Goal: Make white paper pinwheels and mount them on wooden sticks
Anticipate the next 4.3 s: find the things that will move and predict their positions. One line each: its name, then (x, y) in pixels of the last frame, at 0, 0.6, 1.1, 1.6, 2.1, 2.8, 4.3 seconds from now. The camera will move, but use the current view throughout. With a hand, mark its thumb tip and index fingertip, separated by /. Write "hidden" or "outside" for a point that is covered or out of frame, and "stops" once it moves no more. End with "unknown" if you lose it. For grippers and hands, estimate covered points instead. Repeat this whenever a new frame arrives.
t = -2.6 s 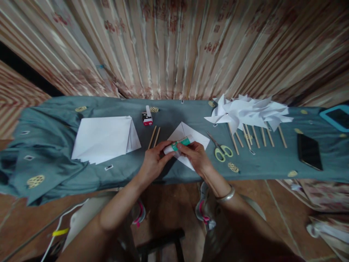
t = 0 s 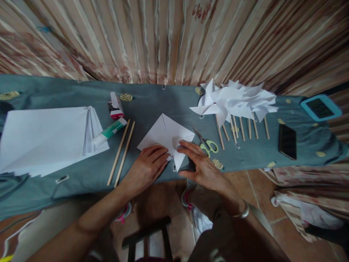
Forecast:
left hand: (166, 162)/(170, 157) (163, 159)/(169, 155) (165, 161)/(169, 158) (172, 167)/(172, 155) (173, 167)/(174, 151) (175, 167)/(175, 149) (169, 164)/(171, 156)
right hand: (179, 171)/(176, 152) (185, 162)/(178, 149) (182, 157)/(178, 157) (181, 148)/(177, 150) (180, 147)/(176, 147) (180, 146)/(176, 148) (177, 150)/(169, 144)

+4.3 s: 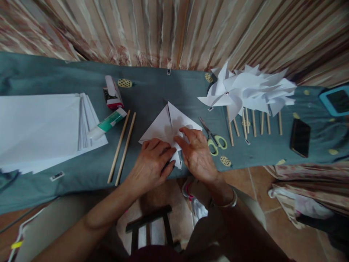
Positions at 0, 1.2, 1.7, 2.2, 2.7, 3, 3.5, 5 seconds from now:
white paper pinwheel: (171, 135) (171, 136) (171, 138) (173, 140) (173, 143) (167, 149) (166, 155) (167, 151)
left hand: (174, 161)/(176, 152) (170, 165)/(173, 160) (154, 159)/(157, 146) (162, 171)/(159, 157) (162, 177)/(167, 172) (134, 161)/(140, 156) (154, 176)/(167, 168) (155, 163)/(162, 154)
right hand: (182, 146)/(173, 139) (193, 133)/(185, 123) (189, 128)/(187, 116) (193, 129)/(191, 118) (194, 139)/(190, 129) (188, 167)/(182, 160) (186, 176)/(179, 161) (177, 160)/(176, 156)

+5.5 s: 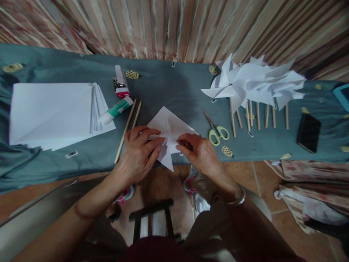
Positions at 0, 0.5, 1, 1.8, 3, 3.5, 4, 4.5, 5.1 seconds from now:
white paper pinwheel: (169, 137) (169, 136) (170, 135) (170, 135) (171, 128) (171, 129) (169, 130) stops
left hand: (160, 147)/(166, 141) (169, 150)/(172, 142) (172, 148)/(172, 142) (168, 144)/(169, 132) (151, 125)/(157, 100) (151, 123)/(158, 102) (174, 151)/(179, 144) (175, 153)/(177, 152) (173, 151)/(174, 151)
right hand: (178, 146)/(177, 145) (178, 145)/(177, 143) (178, 145)/(176, 144) (176, 147)/(169, 149) (197, 141)/(190, 130) (197, 144)/(187, 132) (190, 154)/(177, 139) (187, 153)/(178, 144) (184, 151)/(179, 147)

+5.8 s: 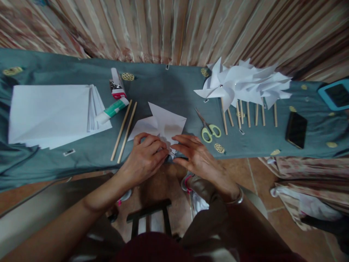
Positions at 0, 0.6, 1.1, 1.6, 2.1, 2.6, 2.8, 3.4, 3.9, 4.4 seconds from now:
left hand: (166, 154)/(168, 153) (164, 158)/(168, 156) (155, 146)/(158, 134) (155, 146)/(159, 136) (157, 146)/(160, 136) (163, 146)/(166, 134) (163, 146)/(167, 134) (164, 141)/(167, 133) (166, 138)/(167, 136) (162, 135)/(166, 129)
right hand: (175, 159)/(170, 149) (175, 146)/(171, 149) (173, 137)/(170, 141) (169, 133)/(166, 133) (168, 133)/(166, 133) (168, 132)/(166, 133) (169, 132)/(165, 133) (169, 133)/(167, 137) (176, 130)/(173, 128) (186, 123)/(182, 115)

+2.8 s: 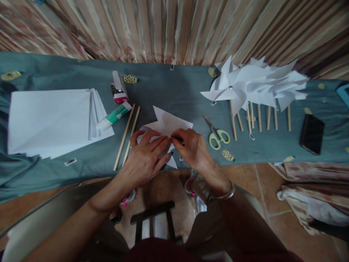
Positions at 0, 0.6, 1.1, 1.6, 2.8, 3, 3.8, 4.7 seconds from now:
left hand: (169, 154)/(172, 141) (170, 149)/(173, 140) (172, 146)/(173, 143) (168, 143)/(171, 135) (150, 140)/(152, 118) (153, 143)/(161, 129) (153, 144)/(162, 140) (154, 140)/(159, 136)
right hand: (174, 138)/(170, 139) (174, 140)/(172, 144) (183, 138)/(179, 134) (193, 129)/(188, 120) (197, 154)/(188, 145) (194, 156)/(181, 143) (176, 142)/(170, 141) (171, 135)/(167, 125)

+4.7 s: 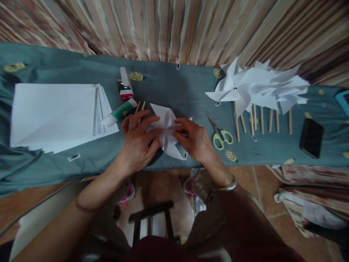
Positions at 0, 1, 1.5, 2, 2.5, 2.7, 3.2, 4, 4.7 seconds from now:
white paper pinwheel: (167, 130) (168, 131) (169, 130) (169, 129) (168, 129) (167, 130) (163, 131) (164, 131) (168, 122)
left hand: (160, 138)/(164, 134) (166, 141)/(167, 137) (168, 141)/(169, 139) (168, 140)/(172, 136) (166, 135)/(170, 135) (159, 134)/(165, 126) (153, 162)/(150, 149) (162, 142)/(157, 140) (170, 138)/(155, 124)
right hand: (175, 133)/(172, 124) (175, 132)/(171, 125) (176, 137)/(171, 138) (171, 144)/(166, 140) (173, 145)/(165, 136) (175, 144)/(165, 135) (172, 143)/(164, 135) (175, 141)/(165, 134) (179, 137)/(168, 127)

